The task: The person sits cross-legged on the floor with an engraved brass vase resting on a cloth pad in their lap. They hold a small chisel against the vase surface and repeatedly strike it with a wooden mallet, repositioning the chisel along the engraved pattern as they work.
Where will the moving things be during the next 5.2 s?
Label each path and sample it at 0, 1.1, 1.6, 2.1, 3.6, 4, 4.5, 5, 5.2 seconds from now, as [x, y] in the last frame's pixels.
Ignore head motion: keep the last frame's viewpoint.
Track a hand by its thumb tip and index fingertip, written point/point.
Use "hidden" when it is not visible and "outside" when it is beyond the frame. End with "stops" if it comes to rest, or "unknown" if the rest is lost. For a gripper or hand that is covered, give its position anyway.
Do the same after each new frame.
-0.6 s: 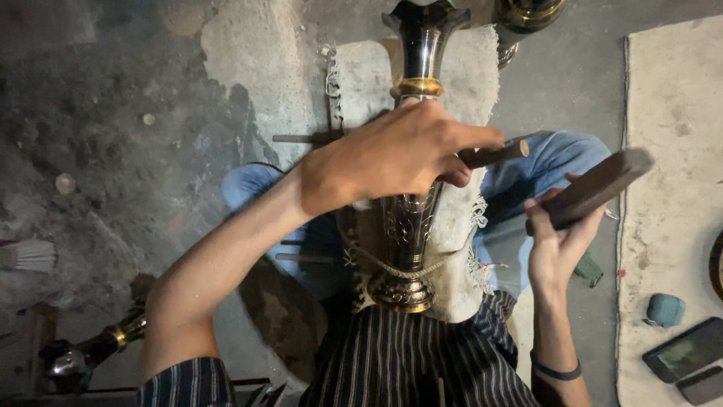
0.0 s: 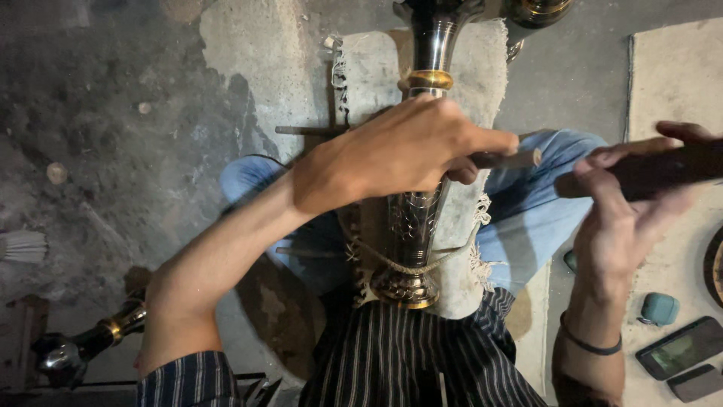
small metal chisel: [497, 159] [413, 154] [424, 152] [435, 151] [465, 140] [460, 139] [321, 131] [404, 178] [407, 174]
wooden stick mallet: [650, 173] [465, 80] [503, 114] [530, 104] [575, 118] [561, 72] [569, 137] [530, 114] [485, 96]
left hand: [462, 159]/[514, 143] [421, 160]/[419, 148] [421, 168]/[412, 157] [442, 163]/[451, 133] [453, 158]/[468, 139] [444, 157]/[459, 130] [357, 151]/[346, 138] [423, 189]/[414, 179] [422, 185]/[413, 173]
right hand: [577, 167]/[636, 130] [553, 89]/[499, 18] [591, 104]/[529, 56] [590, 122]/[579, 63] [573, 159]/[602, 133] [576, 130]/[570, 50] [536, 163]/[569, 145] [495, 148]/[527, 128] [494, 138]/[529, 98]

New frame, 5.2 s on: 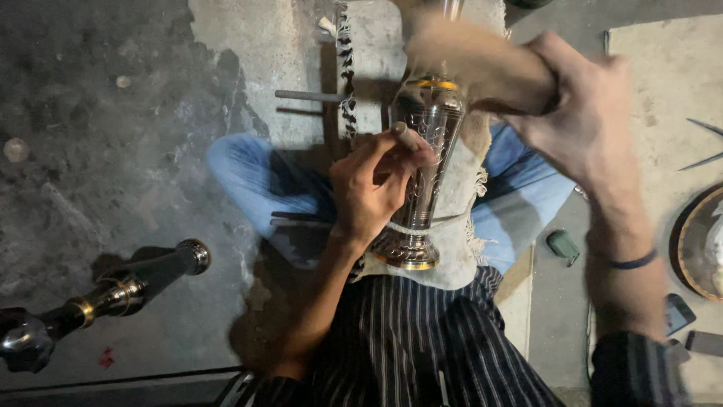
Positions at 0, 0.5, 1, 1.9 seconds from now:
small metal chisel: [409, 139] [428, 138] [446, 137] [485, 176]
wooden stick mallet: [486, 63] [436, 104] [551, 57] [637, 187]
left hand: [423, 151]/[415, 138] [435, 153]/[429, 143] [445, 153]/[454, 128] [460, 180]/[504, 162]
right hand: [493, 106]/[528, 65] [509, 90]/[439, 55] [541, 122]/[542, 39] [539, 183]/[604, 163]

